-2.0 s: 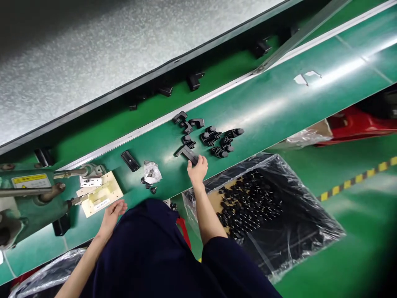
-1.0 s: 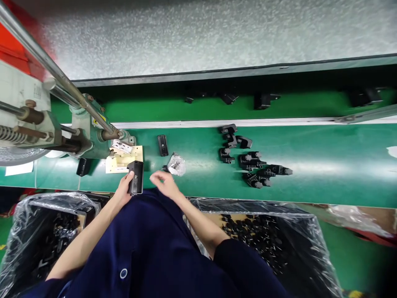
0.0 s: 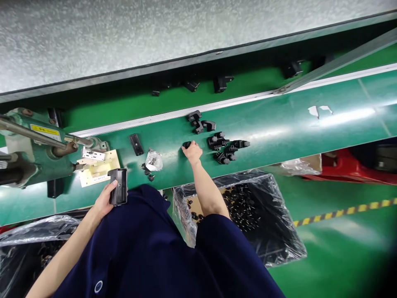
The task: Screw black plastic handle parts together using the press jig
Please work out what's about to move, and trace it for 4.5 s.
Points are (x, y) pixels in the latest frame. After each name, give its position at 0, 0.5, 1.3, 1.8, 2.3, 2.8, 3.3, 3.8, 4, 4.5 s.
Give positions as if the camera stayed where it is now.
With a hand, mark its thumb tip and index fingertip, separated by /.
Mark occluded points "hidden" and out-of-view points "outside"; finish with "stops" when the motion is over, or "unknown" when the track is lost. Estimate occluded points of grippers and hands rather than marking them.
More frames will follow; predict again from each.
black plastic handle housing: (119, 185) (119, 185) (117, 187) (117, 188) (120, 192) (118, 185) (125, 180) (124, 166) (136, 157) (162, 96)
black plastic clamp with knob: (187, 146) (164, 163) (132, 176) (130, 180) (130, 179) (131, 182) (132, 156) (127, 149) (150, 150) (172, 89)
left hand: (119, 181)/(122, 182) (118, 179)/(120, 184) (109, 176)/(117, 186) (110, 177)/(118, 185) (114, 176)/(119, 189) (117, 177)/(118, 185) (117, 168)/(132, 175) (121, 155)/(134, 164) (135, 159)/(135, 169) (129, 180)/(129, 180)
right hand: (183, 147)/(190, 143) (164, 164)/(164, 163) (129, 185)/(132, 181) (127, 188)/(132, 185) (133, 184)/(134, 186) (128, 190)/(133, 187) (116, 151)/(120, 149) (123, 170)/(129, 156) (132, 154)/(135, 153) (173, 109)/(171, 109)

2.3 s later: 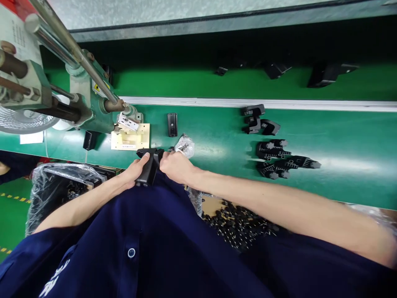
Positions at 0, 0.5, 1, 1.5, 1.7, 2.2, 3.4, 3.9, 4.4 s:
black plastic handle housing: (148, 166) (147, 159) (155, 157) (160, 142) (174, 137) (229, 73) stops
black plastic handle housing: (172, 124) (172, 124) (172, 124) (172, 124) (172, 124) (172, 124) (169, 130) (157, 151) (150, 161)
black plastic clamp with knob: (160, 157) (161, 161) (169, 135) (168, 125) (193, 133) (248, 65) stops
black plastic clamp with knob: (251, 126) (251, 126) (251, 126) (251, 126) (251, 126) (251, 126) (214, 147) (189, 157) (166, 155)
left hand: (151, 149)/(151, 163) (154, 151)/(151, 159) (155, 142)/(170, 154) (162, 130)/(172, 144) (175, 139)/(170, 149) (159, 158)/(157, 159) (180, 130)/(177, 129) (159, 140)/(167, 149) (154, 155)/(153, 163)
right hand: (168, 164)/(166, 166) (161, 168)/(165, 166) (164, 123)/(165, 123) (165, 145)/(171, 133) (175, 133)/(176, 133) (235, 93)/(231, 93) (226, 141)/(219, 145) (189, 162)/(192, 169) (168, 165)/(169, 162)

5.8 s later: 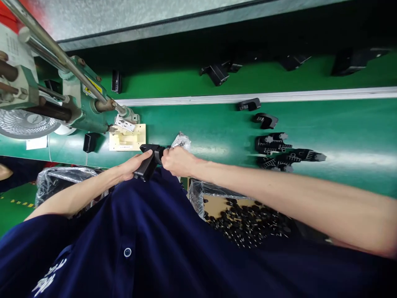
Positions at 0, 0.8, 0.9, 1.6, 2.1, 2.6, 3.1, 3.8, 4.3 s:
black plastic handle housing: (148, 162) (155, 138) (163, 135) (207, 73) stops
black plastic handle housing: (117, 81) (117, 81) (117, 81) (117, 81) (129, 81) (140, 81) (179, 125) (155, 165) (148, 162)
black plastic clamp with knob: (161, 155) (171, 126) (177, 130) (214, 68) stops
black plastic clamp with knob: (249, 104) (249, 104) (249, 104) (253, 107) (252, 107) (221, 149) (223, 147) (183, 143) (163, 160)
left hand: (153, 149)/(151, 161) (153, 127)/(155, 134) (156, 132)/(159, 139) (154, 142)/(153, 139) unknown
right hand: (168, 162)/(169, 162) (160, 138)/(161, 133) (164, 135)/(163, 133) (249, 103)/(266, 98) (254, 103)/(254, 102) (226, 145)/(226, 147) (241, 139)/(227, 141) (180, 143)/(176, 146) (152, 165)/(159, 165)

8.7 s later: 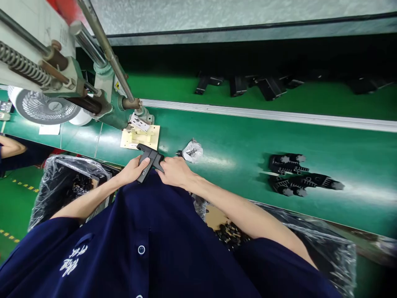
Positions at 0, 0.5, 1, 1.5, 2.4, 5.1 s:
black plastic handle housing: (146, 163) (142, 166) (151, 155) (180, 130) (202, 83) (202, 83)
black plastic clamp with knob: (160, 163) (157, 161) (166, 150) (198, 126) hidden hidden
left hand: (151, 157)/(148, 163) (152, 156)/(148, 168) (155, 145)/(155, 149) (166, 143)/(165, 147) (165, 160)/(161, 159) (93, 122)/(110, 124)
right hand: (156, 170)/(162, 168) (164, 168)/(163, 169) (160, 155)/(164, 152) (180, 125)/(179, 128) (298, 190)/(295, 189) (130, 162)/(137, 165)

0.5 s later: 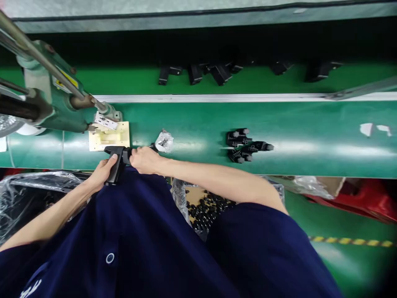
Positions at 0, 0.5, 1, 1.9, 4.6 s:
black plastic handle housing: (115, 164) (123, 150) (149, 121) (162, 71) (162, 71)
black plastic clamp with knob: (128, 156) (135, 143) (163, 114) hidden hidden
left hand: (120, 151)/(120, 164) (122, 140)/(125, 144) (135, 135)/(136, 140) (139, 152)/(135, 153) (47, 126)/(71, 125)
right hand: (136, 161)/(136, 163) (129, 149)/(134, 146) (146, 116)/(147, 119) (247, 155)/(245, 155) (98, 163)/(108, 164)

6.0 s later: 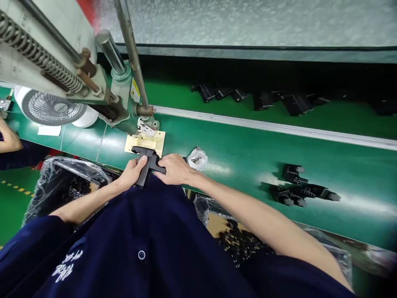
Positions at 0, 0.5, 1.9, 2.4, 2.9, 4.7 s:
black plastic handle housing: (146, 166) (179, 147) (198, 82) hidden hidden hidden
black plastic clamp with knob: (159, 166) (198, 143) hidden hidden hidden hidden
black plastic clamp with knob: (282, 195) (282, 195) (293, 190) (147, 167) (113, 153) hidden
left hand: (149, 153)/(147, 165) (175, 138)/(175, 140) (164, 173)/(160, 172) (144, 164)/(147, 156) (96, 144)/(110, 148) (79, 86)/(77, 81)
right hand: (154, 170)/(161, 168) (181, 154)/(180, 145) (289, 181)/(293, 184) (145, 160)/(146, 160) (105, 159)/(108, 155) unknown

